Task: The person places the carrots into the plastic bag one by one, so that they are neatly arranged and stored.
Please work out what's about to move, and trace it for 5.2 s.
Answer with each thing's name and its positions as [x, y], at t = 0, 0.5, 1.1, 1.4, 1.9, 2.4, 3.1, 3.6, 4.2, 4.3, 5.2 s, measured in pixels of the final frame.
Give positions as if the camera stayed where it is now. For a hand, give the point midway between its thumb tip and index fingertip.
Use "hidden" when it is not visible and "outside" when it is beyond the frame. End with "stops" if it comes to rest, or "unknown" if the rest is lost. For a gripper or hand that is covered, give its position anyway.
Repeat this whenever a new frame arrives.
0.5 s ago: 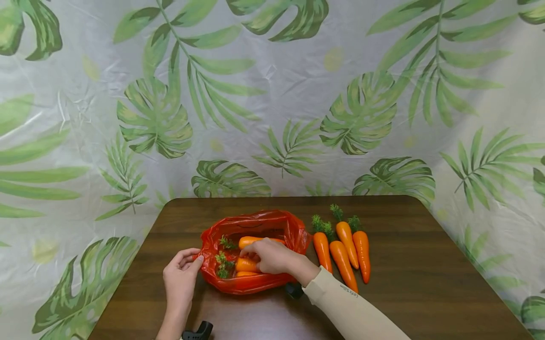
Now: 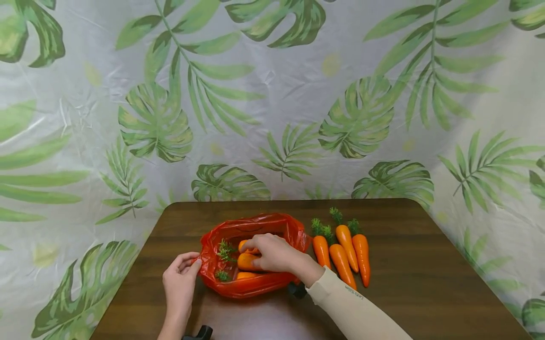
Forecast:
right hand: [249, 256] [258, 243] [287, 229] [304, 227] [338, 228] [359, 233] [361, 240] [360, 242] [365, 240] [366, 238] [364, 232]

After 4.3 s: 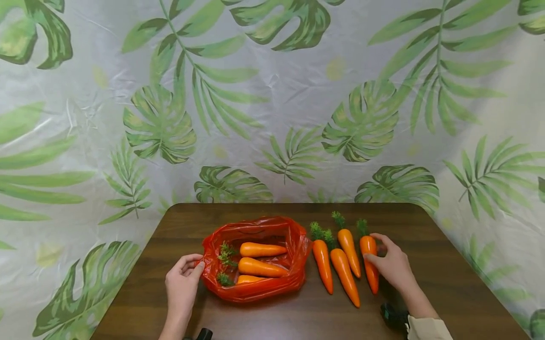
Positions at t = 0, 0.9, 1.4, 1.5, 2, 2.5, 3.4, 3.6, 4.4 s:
orange carrot: [370, 261] [366, 255] [362, 246] [360, 245] [351, 239] [341, 233] [315, 223] [309, 222] [275, 233]
right hand: [369, 243] [367, 237] [363, 230] [362, 228] [351, 223] [341, 217] [315, 207] [309, 208] [270, 218]

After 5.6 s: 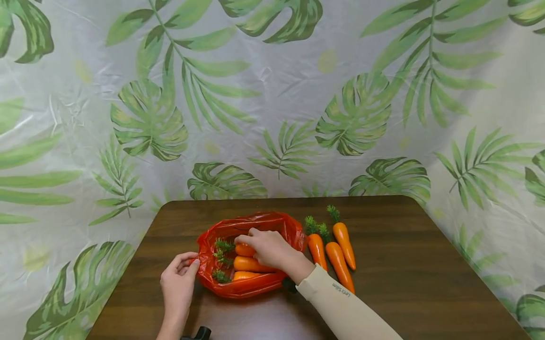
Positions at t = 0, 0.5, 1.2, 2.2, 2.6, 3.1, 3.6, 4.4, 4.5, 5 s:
orange carrot: [344, 243] [344, 243] [344, 243] [344, 243] [344, 243] [344, 243] [344, 243] [352, 246] [352, 247] [355, 250]
right hand: [249, 247] [245, 252] [247, 251] [281, 224] [299, 226] [322, 224] [336, 226] [344, 229] [345, 229] [348, 232]

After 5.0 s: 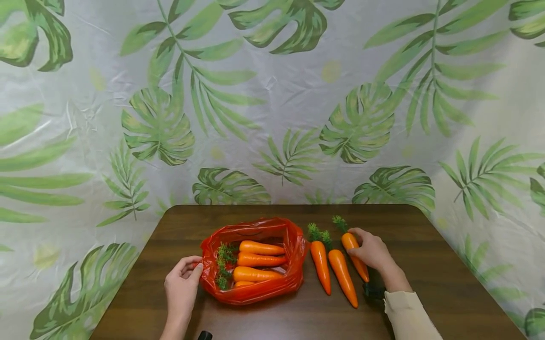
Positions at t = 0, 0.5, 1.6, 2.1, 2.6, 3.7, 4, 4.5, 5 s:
orange carrot: [354, 254] [354, 252] [351, 240] [343, 234] [333, 227] [287, 230] [271, 230] [264, 235] [263, 242]
right hand: [350, 239] [352, 237] [347, 224] [340, 217] [330, 211] [282, 215] [268, 217] [259, 230] [257, 239]

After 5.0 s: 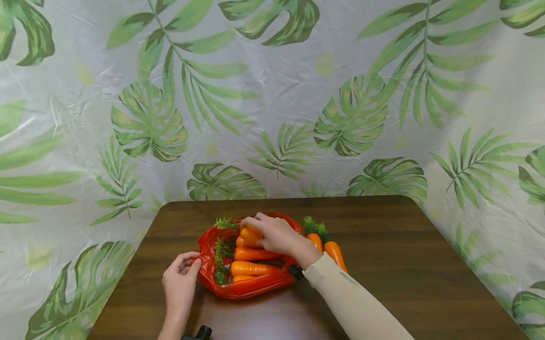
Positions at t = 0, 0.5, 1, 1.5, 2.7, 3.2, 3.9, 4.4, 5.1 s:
orange carrot: [335, 255] [335, 255] [335, 255] [335, 255] [335, 255] [335, 255] [335, 255] [335, 255] [345, 270]
right hand: [253, 234] [250, 237] [258, 239] [260, 236] [287, 219] [306, 219] [326, 234] [331, 244] [330, 248]

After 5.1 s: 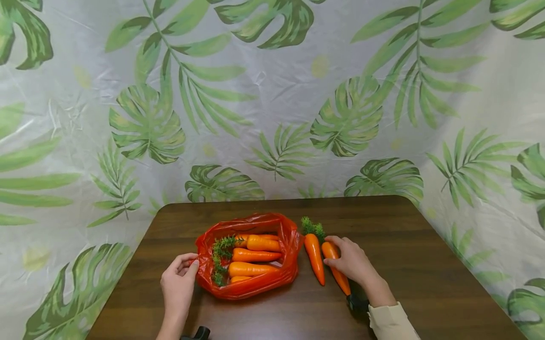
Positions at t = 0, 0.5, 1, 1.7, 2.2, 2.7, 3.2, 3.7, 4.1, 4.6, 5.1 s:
orange carrot: [336, 265] [337, 266] [337, 266] [336, 264] [336, 259] [336, 253] [333, 245] [330, 237] [324, 230] [309, 222] [288, 218]
right hand: [328, 248] [328, 249] [329, 248] [331, 245] [332, 240] [332, 233] [330, 226] [326, 217] [321, 211] [306, 204] [286, 202]

